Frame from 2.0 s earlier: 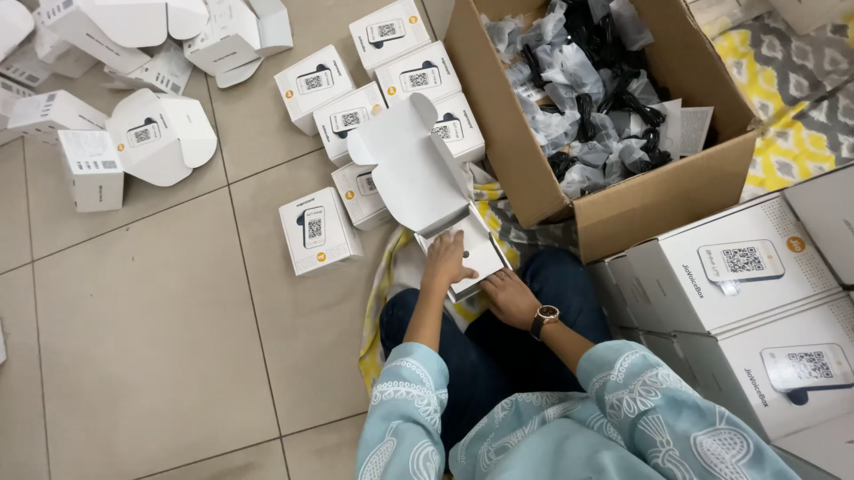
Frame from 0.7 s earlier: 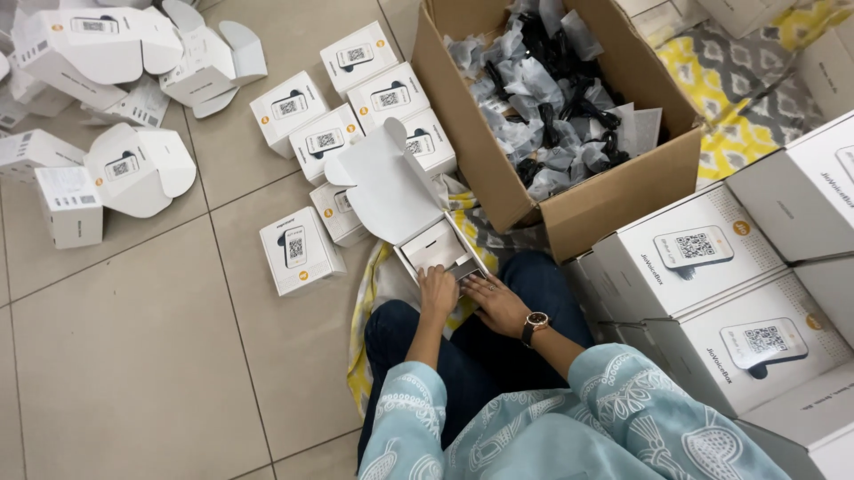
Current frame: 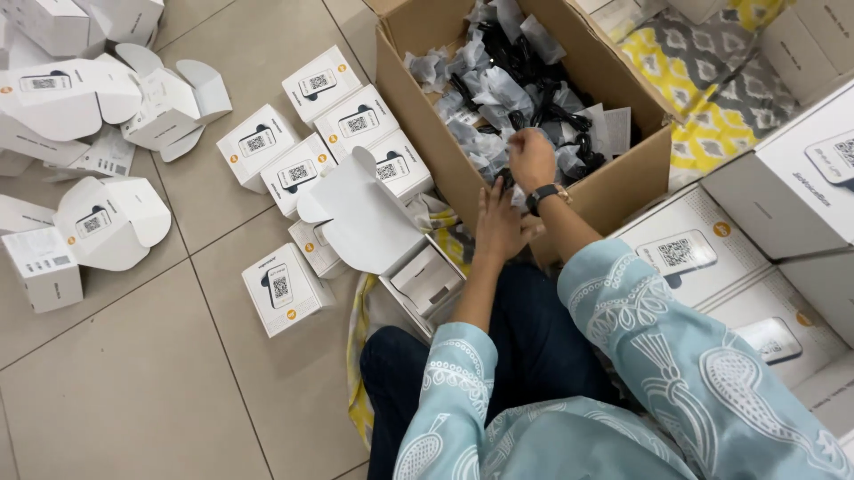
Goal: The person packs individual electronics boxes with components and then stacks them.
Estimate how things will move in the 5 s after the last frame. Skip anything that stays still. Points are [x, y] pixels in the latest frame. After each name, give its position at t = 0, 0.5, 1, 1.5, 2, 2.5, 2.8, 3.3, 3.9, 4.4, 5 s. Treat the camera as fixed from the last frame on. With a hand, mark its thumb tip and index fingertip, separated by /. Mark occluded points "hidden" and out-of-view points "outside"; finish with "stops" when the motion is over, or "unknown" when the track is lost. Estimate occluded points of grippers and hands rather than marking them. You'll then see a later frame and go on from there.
coiled black cable: hidden hidden hidden hidden [503, 143] [424, 259] [418, 296] [418, 311] stops
plastic-wrapped power adapter: hidden hidden hidden hidden [505, 188] [407, 277] [396, 316] [437, 308] [446, 316] [426, 308] [436, 290]
left hand: [539, 227]/[518, 204] [531, 225]/[517, 221] [534, 226]/[517, 219] [537, 226]/[520, 214] [533, 239]/[513, 221] [424, 290]/[414, 287] [414, 327]/[412, 329] [457, 334]/[427, 307] [448, 339]/[425, 304] [432, 315]/[408, 295] [437, 303]/[432, 274]
right hand: [519, 134]/[515, 132] [494, 192]/[491, 185] [542, 99]/[534, 112] [505, 183]/[514, 170] [491, 159]/[509, 158] [405, 252]/[418, 245] [409, 290]/[410, 256] [439, 313]/[438, 317] [448, 333]/[456, 319] [465, 318]/[466, 295] [458, 331]/[460, 295]

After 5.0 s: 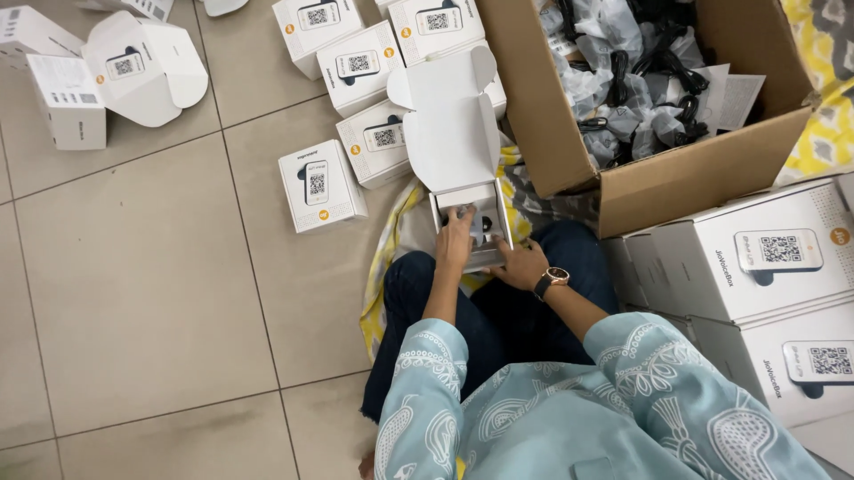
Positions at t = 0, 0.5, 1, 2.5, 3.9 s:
left hand: [468, 237]/[471, 207] [468, 229]/[454, 206] [464, 253]/[466, 252] [450, 167]/[416, 148] [463, 293]/[458, 301]
right hand: [484, 270]/[494, 235] [483, 270]/[492, 236] [482, 271]/[504, 223] [500, 285]/[492, 259] [532, 299]/[522, 304]

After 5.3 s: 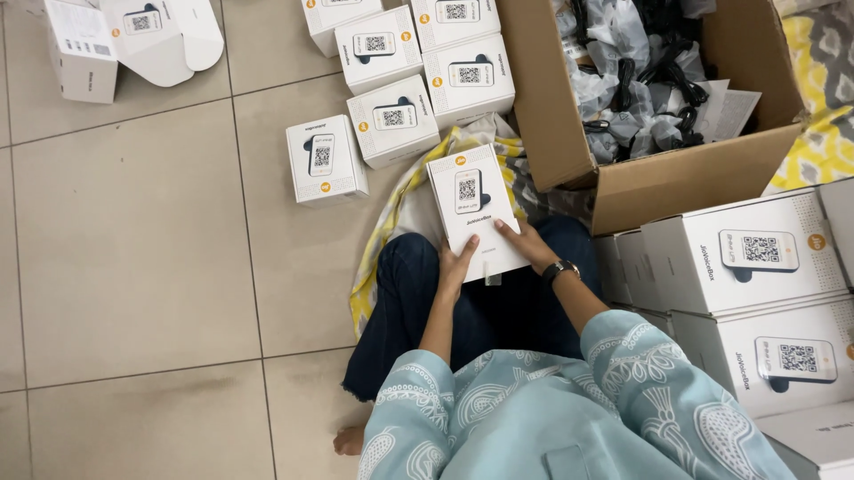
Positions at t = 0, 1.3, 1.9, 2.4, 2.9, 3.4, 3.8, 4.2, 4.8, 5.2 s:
white JioVoiceBox box: [474, 207] [454, 179] [513, 144] [816, 337] [761, 400] stops
white JioVoiceBox box: [326, 159] [326, 159] [326, 159] [326, 159] [326, 159] [326, 159] [326, 159] [319, 174] [345, 222] [446, 245]
left hand: [477, 237]/[460, 230] [433, 176]/[417, 164] [468, 188]/[477, 166] [738, 312]/[732, 268] [720, 312]/[707, 255] [502, 242]/[486, 215] [386, 239]/[360, 229] [351, 196]/[286, 199] [360, 250]/[341, 259] [430, 272]/[423, 273]
right hand: [497, 222]/[497, 226] [477, 182]/[489, 164] [526, 236]/[577, 193] [748, 407]/outside [723, 386]/[844, 372] [465, 290]/[467, 261] [419, 244]/[420, 227] [388, 229]/[389, 213] [404, 231]/[410, 222] [480, 237]/[491, 233]

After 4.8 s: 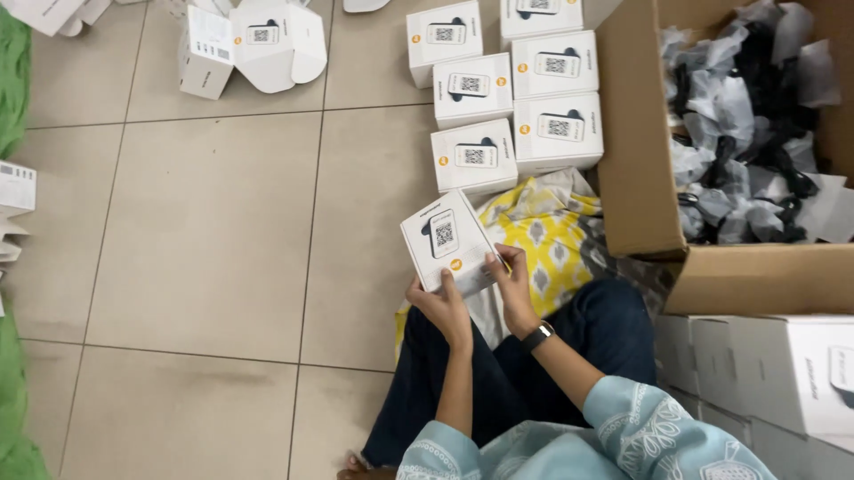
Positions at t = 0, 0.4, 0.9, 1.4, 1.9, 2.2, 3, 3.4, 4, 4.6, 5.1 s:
white JioVoiceBox box: [450, 241] [534, 278] [559, 318] [529, 272] [516, 269] [525, 266] [531, 275] [528, 271] stops
left hand: [445, 268]/[422, 274] [508, 303]/[497, 302] [487, 300]/[506, 297] [490, 293]/[498, 278] [514, 293]/[506, 292] [513, 312]/[513, 318] [515, 323]/[534, 327] [543, 234]/[526, 213] [519, 278]/[522, 242] [526, 281]/[525, 270] [517, 247]/[526, 227]
right hand: [491, 257]/[497, 249] [565, 277]/[575, 274] [611, 298]/[600, 276] [577, 226]/[585, 205] [533, 288]/[538, 270] [555, 276]/[553, 270] [522, 316]/[519, 307] [525, 331]/[527, 287] [525, 329]/[527, 290] [524, 334]/[526, 298] [524, 339]/[522, 293]

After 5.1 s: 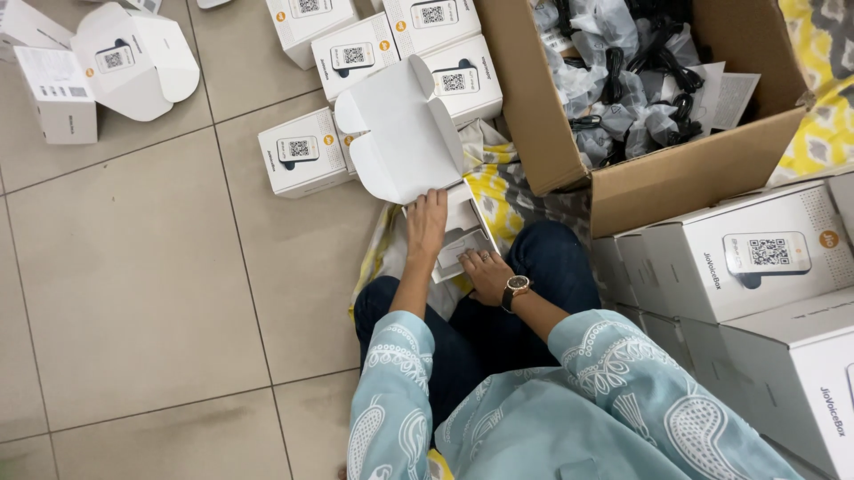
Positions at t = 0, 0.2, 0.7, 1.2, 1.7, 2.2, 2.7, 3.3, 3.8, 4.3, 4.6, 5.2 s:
coiled black cable: hidden hidden hidden hidden hidden hidden [543, 121] [496, 102] [426, 212] [442, 232] stops
plastic-wrapped power adapter: hidden hidden hidden hidden hidden hidden hidden [472, 131] [399, 279] [429, 261] [454, 254] [456, 263]
left hand: [438, 212]/[440, 190] [435, 205]/[435, 190] [435, 222]/[434, 218] [557, 170]/[558, 126] [571, 167]/[570, 173] [570, 179]/[571, 182] [567, 188]/[570, 189] [497, 199]/[447, 180] [406, 279]/[407, 274] [426, 268]/[418, 248] [439, 273]/[426, 236] [463, 286]/[437, 237]
right hand: [472, 298]/[459, 254] [472, 296]/[460, 254] [471, 295]/[460, 255] [570, 133]/[560, 133] [574, 107]/[571, 101] [557, 129]/[575, 113] [549, 136]/[545, 115] [484, 125]/[471, 118] [434, 224]/[426, 210] [446, 222]/[436, 250] [456, 228]/[446, 235] [454, 241]/[443, 239]

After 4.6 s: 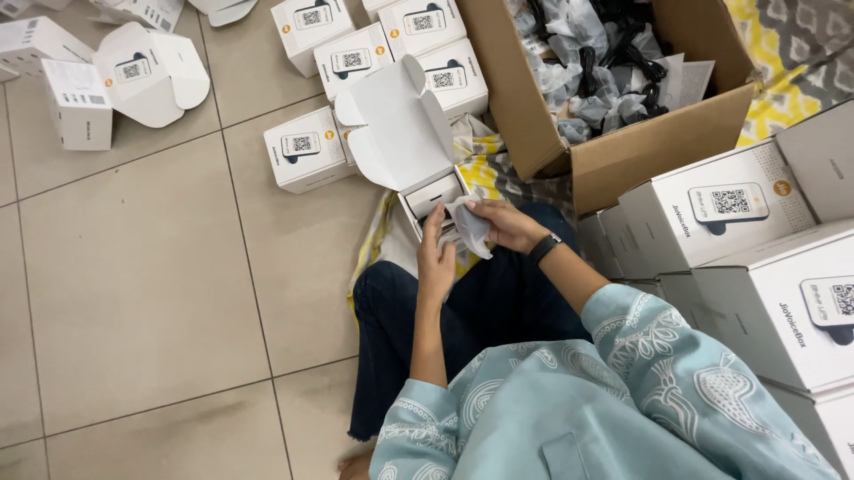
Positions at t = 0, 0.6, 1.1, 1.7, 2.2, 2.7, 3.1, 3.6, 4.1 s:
plastic-wrapped power adapter: [468, 225] [471, 231] [470, 230] [445, 232] [453, 204] [449, 203] [448, 207] hidden hidden
left hand: [455, 242]/[443, 204] [479, 252]/[455, 201] [480, 251]/[456, 202] [455, 239]/[429, 220] [457, 220]/[446, 195] [451, 216]/[433, 197] [448, 227]/[448, 226] [439, 209]/[442, 208] [464, 233]/[465, 194]
right hand: [469, 201]/[459, 211] [470, 211]/[458, 211] [464, 204]/[466, 212] [475, 244]/[475, 211] [485, 266]/[473, 214] stops

